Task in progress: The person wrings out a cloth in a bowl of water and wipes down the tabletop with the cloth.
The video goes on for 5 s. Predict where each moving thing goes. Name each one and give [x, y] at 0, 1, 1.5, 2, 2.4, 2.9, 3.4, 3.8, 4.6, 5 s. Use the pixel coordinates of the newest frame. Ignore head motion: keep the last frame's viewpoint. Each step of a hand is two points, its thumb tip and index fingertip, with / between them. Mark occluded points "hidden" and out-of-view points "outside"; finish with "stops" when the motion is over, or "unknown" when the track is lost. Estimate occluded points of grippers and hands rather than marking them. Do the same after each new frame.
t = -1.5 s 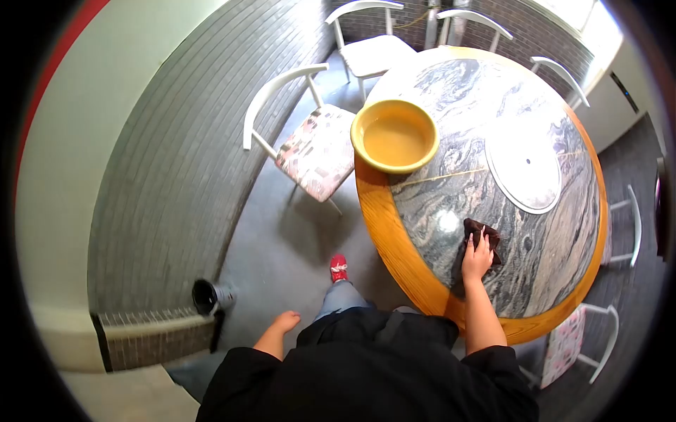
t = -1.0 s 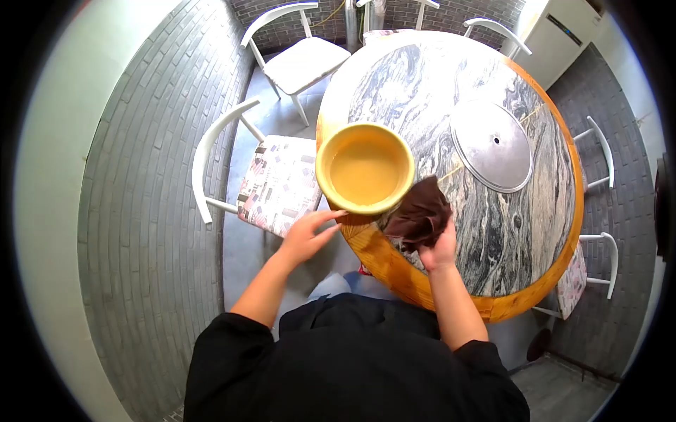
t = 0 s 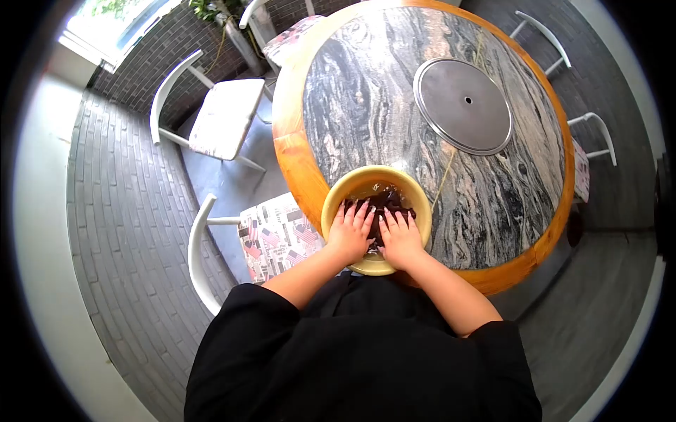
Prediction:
dark brown cloth: [378, 211] [366, 213] [378, 229] [369, 215] [359, 215] [376, 215] [377, 225] [397, 226] [380, 221] [371, 216]
left hand: [374, 239]/[372, 210] [355, 193]/[370, 194] [377, 202]/[380, 204] [358, 195]/[371, 195] [357, 192]/[371, 198] [369, 209]/[355, 194] [365, 246]/[380, 202] [368, 229]/[374, 210] [393, 239]/[401, 184] [389, 220]/[393, 219]
right hand: [382, 246]/[384, 218] [341, 211]/[353, 207] [384, 204]/[390, 203] [365, 205]/[385, 197] [339, 222]/[355, 217] [387, 208]/[399, 203] [385, 224]/[386, 212] [422, 226]/[423, 215] [358, 232]/[366, 203] [356, 228]/[356, 216]

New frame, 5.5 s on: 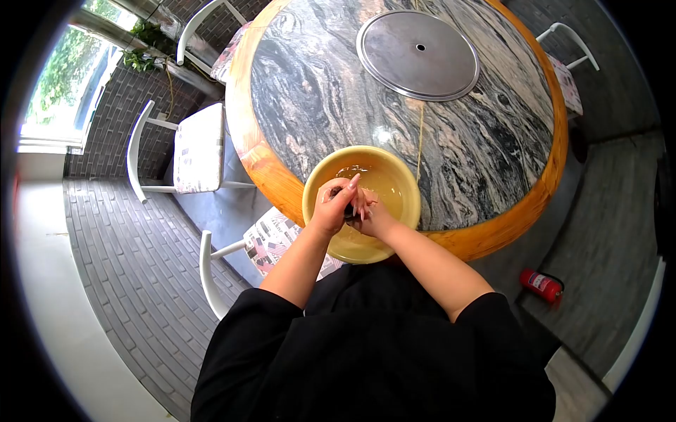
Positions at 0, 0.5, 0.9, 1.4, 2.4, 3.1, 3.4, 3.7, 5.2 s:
dark brown cloth: [350, 211] [355, 214] [355, 205] [357, 213] [361, 210] [465, 196] [451, 244] [433, 241] [267, 253]
yellow plastic bowl: [361, 204] [361, 204] [361, 204] [361, 204] [361, 204] [361, 204] [361, 204] [361, 204] [412, 206]
left hand: [353, 180]/[351, 203] [355, 179]/[353, 207] [375, 187]/[368, 209] [376, 194]/[368, 216] [367, 204]/[360, 169] [410, 217]/[414, 201] [424, 231]/[422, 223] [405, 264]/[394, 256] [252, 267]/[258, 241]
right hand: [341, 212]/[340, 202] [345, 209]/[348, 204] [345, 211]/[347, 206] [343, 222]/[342, 210] [372, 216]/[369, 198] [539, 169]/[487, 120] [490, 199]/[446, 199] [464, 243]/[463, 231] [449, 238]/[448, 222]

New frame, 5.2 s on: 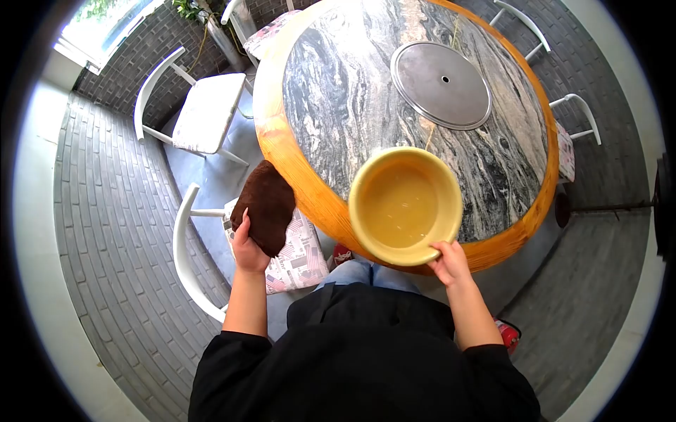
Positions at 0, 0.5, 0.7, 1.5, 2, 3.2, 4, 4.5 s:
dark brown cloth: [264, 207] [384, 232] [390, 233] [423, 142] [437, 151] [382, 214] [412, 126] [415, 118]
yellow plastic bowl: [406, 206] [486, 225] [492, 222] [493, 216] stops
left hand: [245, 216]/[258, 194] [401, 258]/[410, 234] [412, 262]/[416, 236] [443, 166]/[446, 144] [457, 173]/[462, 157] [396, 242]/[405, 227] [430, 144]/[437, 131] [436, 134]/[444, 117]
right hand: [434, 243]/[434, 229] [496, 260]/[497, 251] [501, 257]/[501, 249] [473, 278]/[465, 284] [466, 271]/[454, 266] [458, 269]/[447, 271] stops

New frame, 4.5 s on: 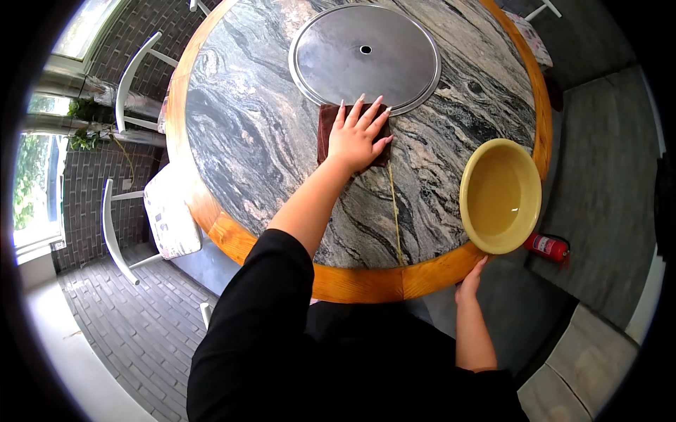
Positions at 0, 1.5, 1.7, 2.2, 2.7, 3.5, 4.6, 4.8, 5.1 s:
dark brown cloth: [354, 135] [312, 176] [314, 144] [298, 145] [243, 227] [217, 189] [206, 139] [226, 157] [305, 226]
left hand: [390, 138]/[389, 110] [340, 179]/[343, 155] [342, 146]/[347, 124] [326, 147]/[324, 123] [267, 227]/[252, 207] [240, 180]/[226, 161] [225, 124]/[210, 113] [248, 145]/[233, 130] [338, 227]/[326, 203]

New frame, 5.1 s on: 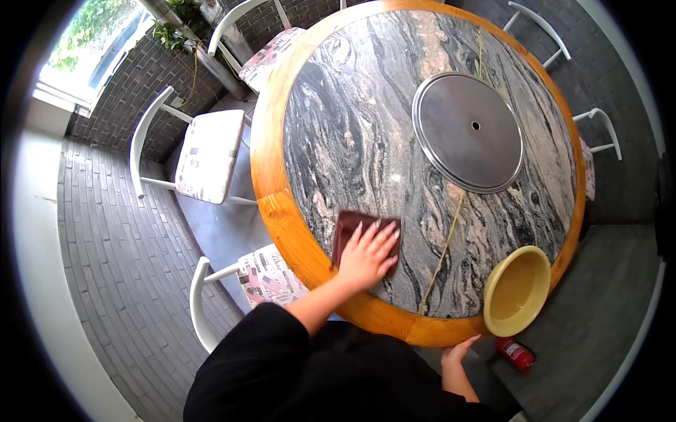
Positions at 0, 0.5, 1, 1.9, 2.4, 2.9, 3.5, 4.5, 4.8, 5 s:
dark brown cloth: [367, 244] [370, 213] [368, 125] [413, 174] [450, 206] [432, 246] [402, 308] [442, 207] [389, 254] [383, 258]
left hand: [395, 259]/[395, 234] [396, 217]/[397, 195] [393, 128]/[394, 110] [443, 188]/[442, 164] [474, 224]/[485, 207] [457, 269]/[466, 244] [422, 327]/[435, 308] [458, 230]/[473, 213] [404, 278]/[419, 259] [396, 285]/[412, 264]

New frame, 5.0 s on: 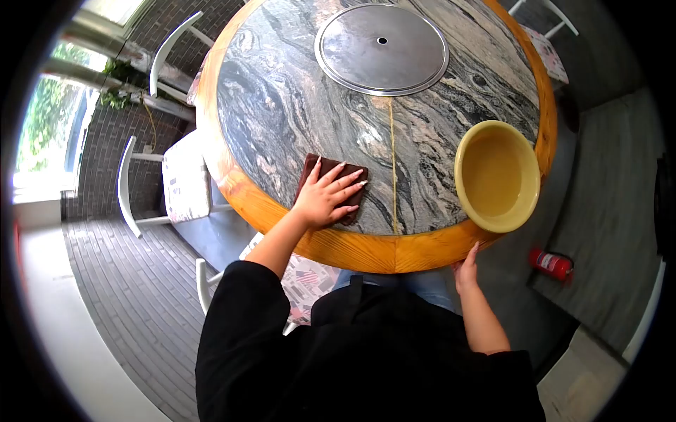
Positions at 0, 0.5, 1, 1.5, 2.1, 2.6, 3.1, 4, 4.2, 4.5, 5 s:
dark brown cloth: [332, 189] [329, 190] [329, 190] [329, 190] [329, 190] [329, 190] [329, 190] [329, 190] [330, 188] [337, 186] [369, 125]
white chair with patterned cushion: [298, 283] [298, 283] [288, 283] [285, 281] [305, 280] [317, 275] [309, 274] [284, 271] stops
left hand: [352, 209]/[360, 183] [343, 266]/[331, 246] [270, 354]/[267, 355] [236, 334]/[238, 330] [275, 350]/[275, 343] [292, 354]/[299, 351] [210, 296]/[210, 292] [185, 177]/[189, 172] [188, 159]/[193, 158] [199, 129]/[208, 132] [196, 114]/[211, 120]
right hand: [476, 243]/[462, 241] [456, 265]/[450, 271] [414, 304]/[415, 303] [295, 358]/[302, 355] [331, 347]/[337, 349] [364, 335]/[368, 336] [325, 356]/[350, 361] [292, 205]/[304, 190] [298, 179]/[318, 161] [305, 172]/[320, 153] [345, 101]/[359, 88]

